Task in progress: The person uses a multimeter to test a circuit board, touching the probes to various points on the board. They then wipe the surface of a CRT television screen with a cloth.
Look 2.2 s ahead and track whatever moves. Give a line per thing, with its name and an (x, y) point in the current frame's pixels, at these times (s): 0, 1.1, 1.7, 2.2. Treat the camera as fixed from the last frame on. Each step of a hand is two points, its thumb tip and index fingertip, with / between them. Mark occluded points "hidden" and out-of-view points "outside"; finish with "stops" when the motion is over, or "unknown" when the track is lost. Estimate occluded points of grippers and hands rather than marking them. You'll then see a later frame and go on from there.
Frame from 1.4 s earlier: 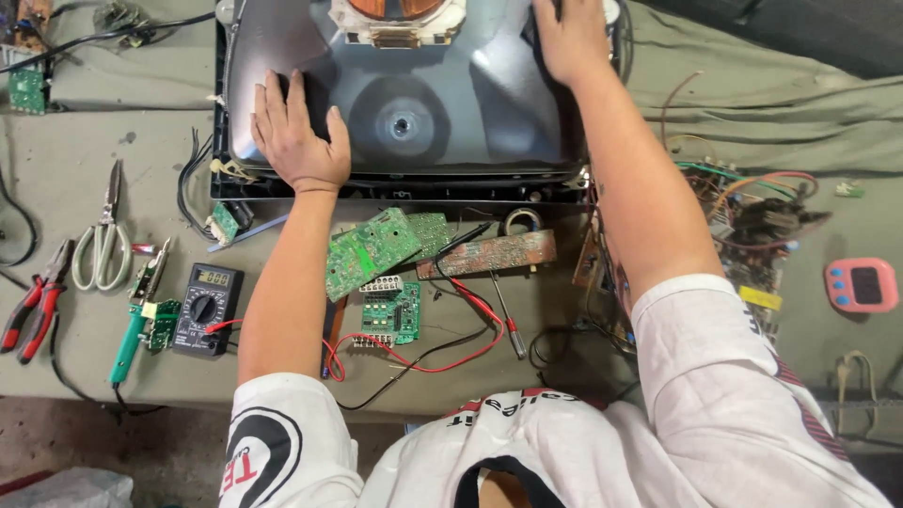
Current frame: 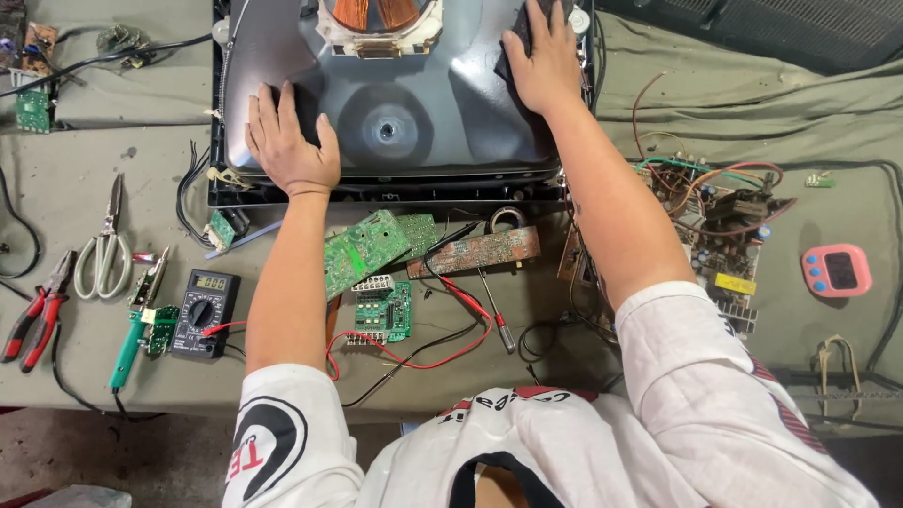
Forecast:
black cloth: (522, 56) (485, 51) (492, 88) (494, 19)
right hand: (510, 35)/outside (490, 19)/outside (465, 129)/(462, 78) (466, 22)/outside

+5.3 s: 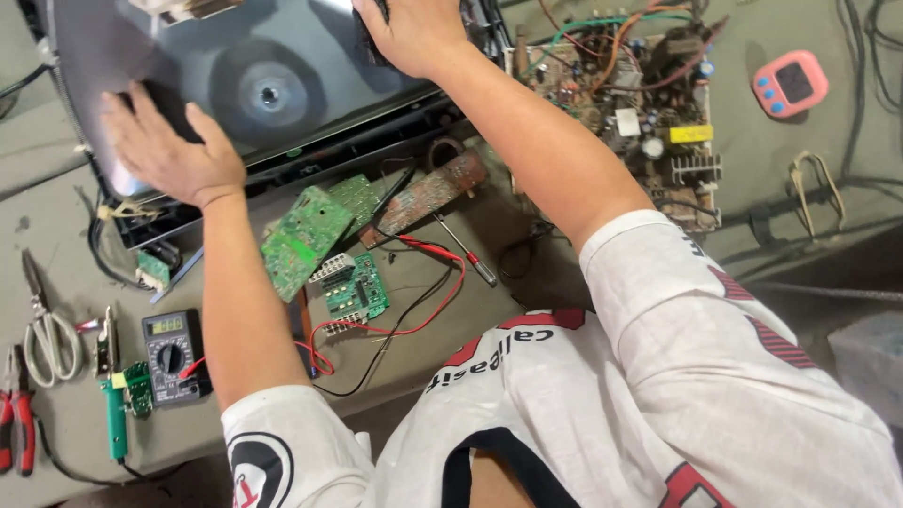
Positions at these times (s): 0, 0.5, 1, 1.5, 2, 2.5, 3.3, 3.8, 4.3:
black cloth: hidden hidden outside outside outside outside outside (390, 6) (474, 104)

